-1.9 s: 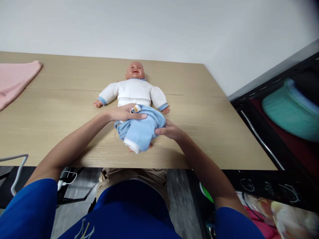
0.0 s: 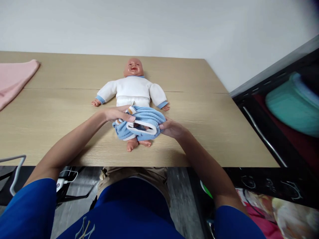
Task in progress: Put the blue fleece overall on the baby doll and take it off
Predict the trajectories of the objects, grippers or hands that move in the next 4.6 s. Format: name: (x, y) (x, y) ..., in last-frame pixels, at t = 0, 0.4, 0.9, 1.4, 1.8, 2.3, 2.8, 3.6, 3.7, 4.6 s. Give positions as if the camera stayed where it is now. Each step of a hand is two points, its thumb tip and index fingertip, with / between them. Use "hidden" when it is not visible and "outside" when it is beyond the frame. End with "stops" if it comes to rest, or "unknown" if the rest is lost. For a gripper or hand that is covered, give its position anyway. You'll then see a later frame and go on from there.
blue fleece overall: (141, 123) (144, 123) (145, 136) (145, 137) (144, 135) (142, 133) (142, 129) (138, 128) (137, 125) (135, 117)
left hand: (137, 122)/(140, 125) (142, 127)/(137, 125) (138, 133)/(141, 129) (140, 138)/(143, 126) (141, 136)/(146, 121) (138, 136)/(145, 120) (138, 132)/(139, 126) (138, 136)/(135, 122) (132, 133)/(130, 121) (124, 106)/(123, 107)
right hand: (154, 127)/(145, 123) (146, 124)/(145, 118) (146, 143)/(147, 139) (153, 139)/(153, 137) (151, 138)/(157, 127) (144, 143)/(154, 125) (150, 136)/(153, 124) (150, 125)/(152, 122) (149, 113)/(151, 114) (146, 99)/(150, 102)

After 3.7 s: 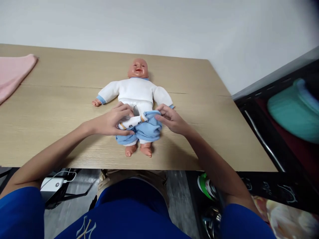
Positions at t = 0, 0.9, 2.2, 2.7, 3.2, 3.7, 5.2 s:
blue fleece overall: (140, 128) (138, 119) (138, 120) (143, 121) (140, 121) (139, 118) (138, 117)
baby doll: (136, 97) (137, 96) (136, 98) (139, 98) (138, 103) stops
left hand: (135, 136)/(132, 123) (127, 108)/(125, 108) (123, 105)/(122, 109) (125, 117)/(122, 117) (120, 102)/(119, 105) (122, 101)/(120, 102) (116, 96)/(116, 99)
right hand: (153, 117)/(154, 117) (149, 101)/(153, 104) (150, 101)/(154, 105) (156, 102)/(153, 103) (155, 102)/(152, 100) (156, 99)/(157, 103) (157, 98)/(160, 96)

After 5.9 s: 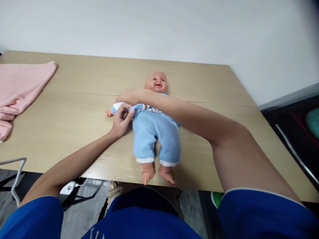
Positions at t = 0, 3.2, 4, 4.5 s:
left hand: (134, 110)/(132, 111) (137, 106)/(138, 98) (173, 103)/(174, 99) (180, 107)/(180, 104)

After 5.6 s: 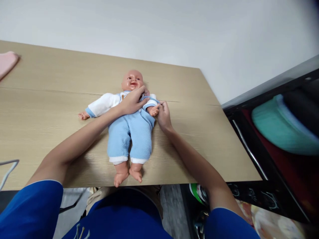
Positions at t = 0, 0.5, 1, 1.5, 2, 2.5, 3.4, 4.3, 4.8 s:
blue fleece overall: (131, 127) (131, 129) (132, 128) (132, 129) (132, 128) (133, 132) (133, 130) (127, 131) (121, 129)
baby doll: (131, 118) (131, 117) (133, 117) (132, 118) (132, 117) (133, 116) (132, 118) (128, 114) (122, 113)
left hand: (149, 99)/(147, 97) (142, 95)/(144, 93) (140, 98)/(144, 94) (140, 98)/(145, 95) (143, 99)/(146, 96) (152, 116)/(149, 113) (154, 115)/(156, 101) (140, 82)/(137, 86) (119, 74)/(125, 83)

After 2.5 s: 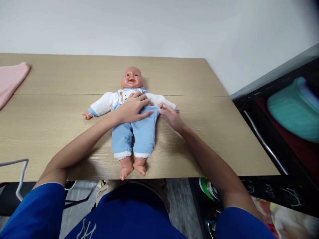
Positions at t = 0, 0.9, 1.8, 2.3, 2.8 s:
blue fleece overall: (134, 128) (135, 126) (128, 127) (122, 125) (115, 122)
baby doll: (133, 113) (133, 115) (129, 111) (123, 110) (117, 108)
left hand: (152, 112)/(149, 109) (155, 110)/(156, 96) (137, 79)/(135, 83) (116, 73)/(124, 80) (103, 72)/(113, 72)
right hand: (155, 110)/(156, 112) (166, 112)/(168, 102) (140, 107)/(141, 107) (136, 106)/(136, 100) (125, 102)/(125, 103)

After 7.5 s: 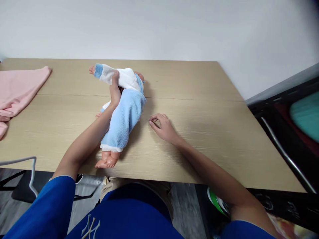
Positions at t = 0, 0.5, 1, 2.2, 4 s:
blue fleece overall: hidden (131, 120) hidden (141, 124) (147, 211)
baby doll: hidden (133, 106) hidden (142, 115) (121, 222)
right hand: (150, 122)/(150, 123) (150, 122)/(150, 123) (164, 109)/(159, 106) (163, 106)/(160, 113) outside

